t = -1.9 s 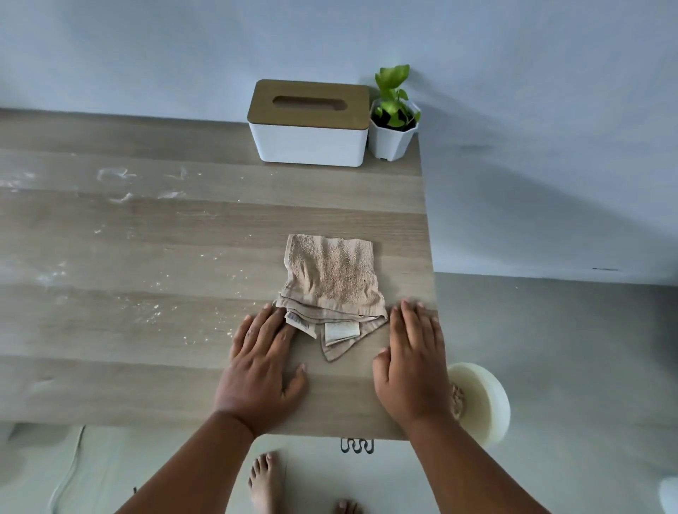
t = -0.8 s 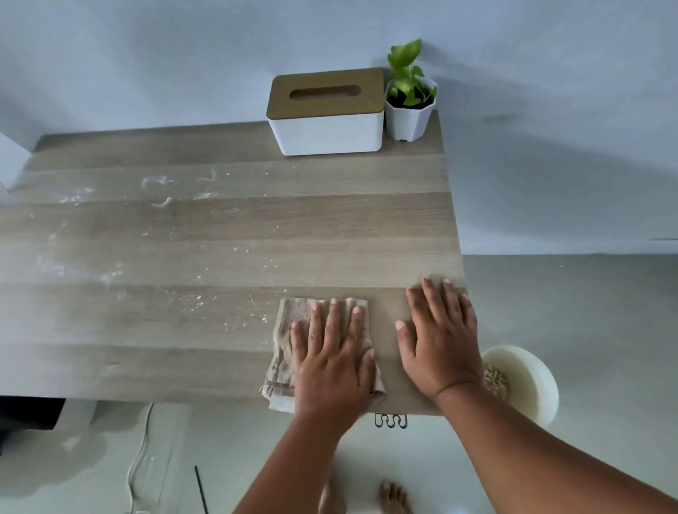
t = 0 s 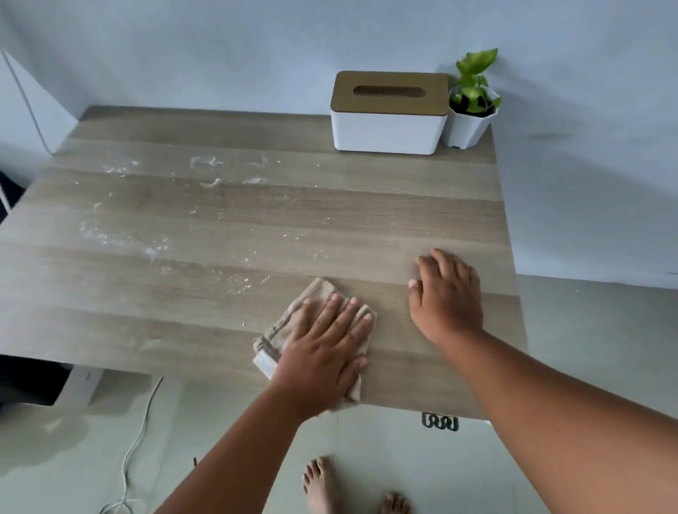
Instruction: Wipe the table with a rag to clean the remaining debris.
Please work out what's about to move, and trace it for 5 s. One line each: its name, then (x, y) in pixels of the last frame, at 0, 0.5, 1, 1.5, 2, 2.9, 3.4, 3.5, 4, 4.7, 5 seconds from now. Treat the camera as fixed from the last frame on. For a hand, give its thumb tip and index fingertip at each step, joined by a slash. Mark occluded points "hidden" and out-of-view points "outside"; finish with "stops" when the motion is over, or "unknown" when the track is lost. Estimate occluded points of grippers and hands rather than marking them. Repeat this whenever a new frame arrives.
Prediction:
beige cloth rag: (316, 339) (319, 282) (280, 304) (322, 301) (360, 262) (345, 247) (348, 199) (353, 209) (295, 244) (315, 267) (337, 252)
left hand: (361, 354)/(363, 314) (359, 266)/(344, 235) (316, 293)/(308, 260) (346, 300)/(355, 264) (383, 261)/(394, 235) (368, 245)/(380, 222) (379, 193)/(372, 167) (383, 207)/(379, 180) (325, 224)/(317, 198) (339, 248)/(334, 221) (360, 233)/(341, 202)
right hand: (417, 283)/(423, 264) (410, 257)/(426, 234) stops

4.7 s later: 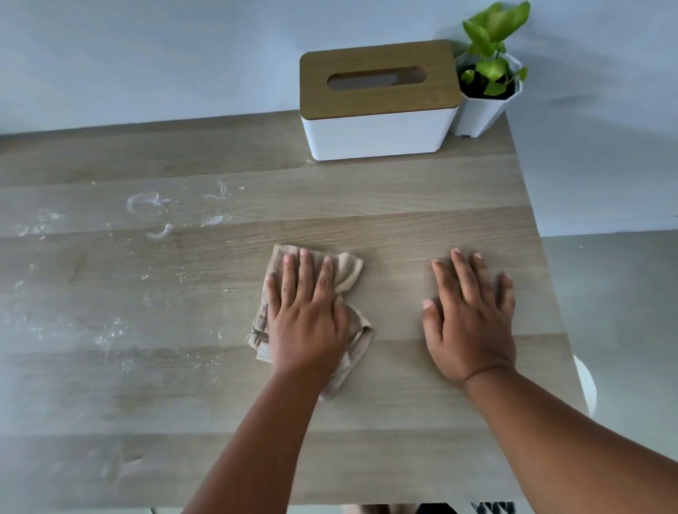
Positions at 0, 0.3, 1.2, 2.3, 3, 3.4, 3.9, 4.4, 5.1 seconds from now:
beige cloth rag: (310, 313) (333, 297) (354, 364) (214, 444) (198, 406) (241, 312) (190, 292) (187, 302) (204, 263)
left hand: (337, 300)/(325, 261) (363, 286)/(330, 240) (388, 346)/(375, 305) (252, 424)/(251, 381) (237, 391)/(242, 351) (276, 300)/(266, 264) (214, 272)/(193, 240) (213, 291)/(209, 252) (239, 258)/(234, 217)
right hand: (433, 302)/(441, 263) (432, 301)/(443, 262) (428, 307)/(438, 265) (357, 298)/(368, 264) (354, 298)/(370, 261) stops

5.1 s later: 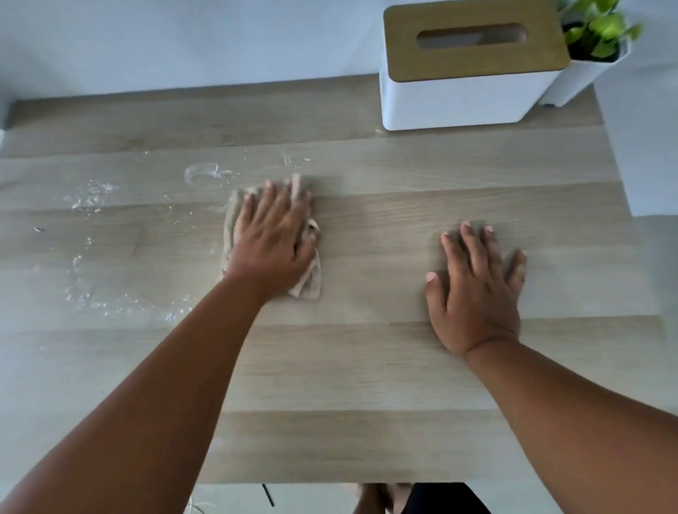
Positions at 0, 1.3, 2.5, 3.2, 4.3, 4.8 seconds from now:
beige cloth rag: (272, 238) (275, 205) (312, 262) (283, 146) (292, 171) (323, 328)
left hand: (310, 233)/(302, 190) (315, 205)/(314, 165) (352, 262)/(355, 220) (317, 133)/(296, 90) (331, 162)/(310, 126) (368, 330)/(344, 275)

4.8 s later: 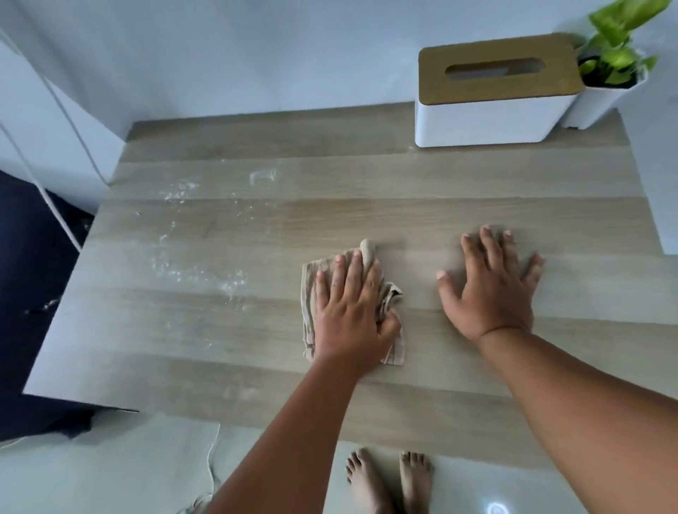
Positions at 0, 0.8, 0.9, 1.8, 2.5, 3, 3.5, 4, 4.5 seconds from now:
beige cloth rag: (351, 307) (245, 396) (235, 382) (231, 323) (261, 299) (245, 296) (250, 308) (284, 253) (267, 200)
left hand: (390, 313)/(373, 264) (291, 385)/(257, 340) (290, 372)/(250, 328) (243, 312)/(238, 283) (286, 298)/(282, 262) (278, 298)/(275, 259) (278, 312)/(289, 274) (308, 258)/(316, 224) (289, 197)/(286, 168)
right hand: (444, 273)/(468, 240) (366, 308)/(385, 274) (364, 303)/(385, 272) (365, 305)/(390, 272) stops

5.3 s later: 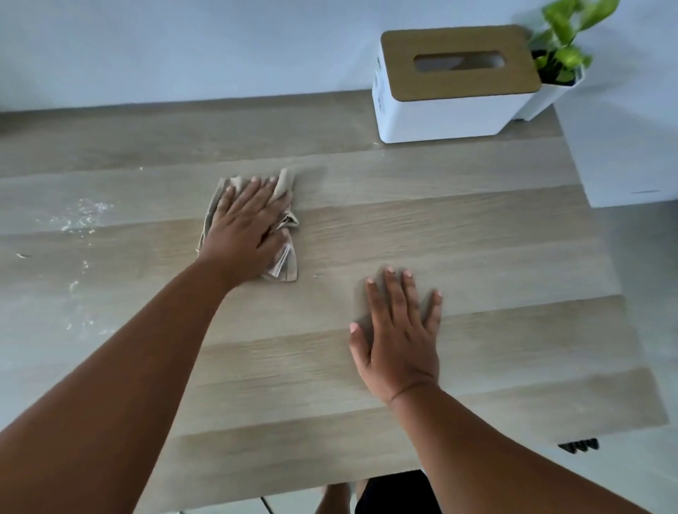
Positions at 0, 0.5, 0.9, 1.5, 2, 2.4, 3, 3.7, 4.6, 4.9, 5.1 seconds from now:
beige cloth rag: (250, 228) (241, 147) (234, 189) (272, 199) (263, 188) (280, 300) (288, 384) (208, 487) outside (12, 419) (30, 439)
left hand: (285, 231)/(284, 195) (278, 141)/(247, 115) (264, 190)/(265, 160) (305, 209)/(308, 173) (300, 189)/(290, 153) (317, 301)/(314, 262) (326, 378)/(316, 334) (249, 465)/(229, 416) (65, 425)/outside (56, 390)/(21, 354) (70, 413)/(41, 371)
right hand: (358, 324)/(375, 282) (360, 327)/(377, 284) (360, 328)/(377, 284) (360, 327)/(375, 283) (359, 327)/(374, 283) (359, 326)/(376, 282) (357, 328)/(372, 285) (283, 401)/(285, 358) (249, 364)/(267, 316) stops

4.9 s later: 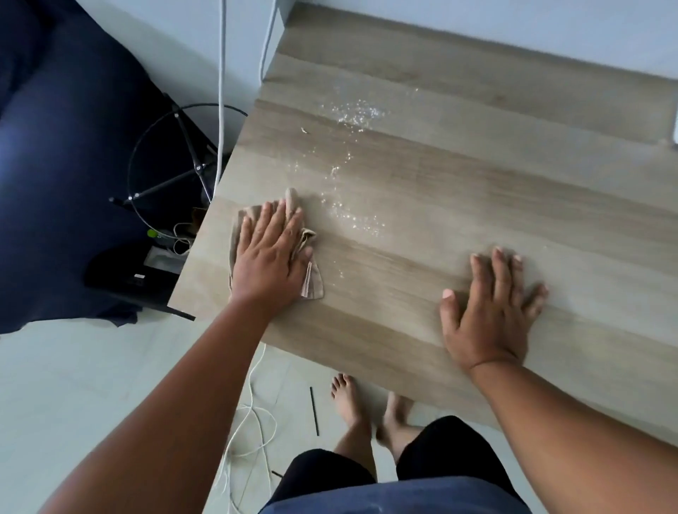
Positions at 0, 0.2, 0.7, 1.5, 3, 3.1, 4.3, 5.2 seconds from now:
beige cloth rag: (273, 252) (285, 272) (279, 260) (338, 297) (285, 238) (273, 261) (287, 237) (273, 243)
left hand: (307, 246)/(291, 207) (313, 268)/(308, 226) (305, 258)/(306, 218) (370, 291)/(376, 258) (311, 232)/(315, 196) (301, 256)/(308, 221) (315, 227)/(321, 198) (296, 232)/(296, 201)

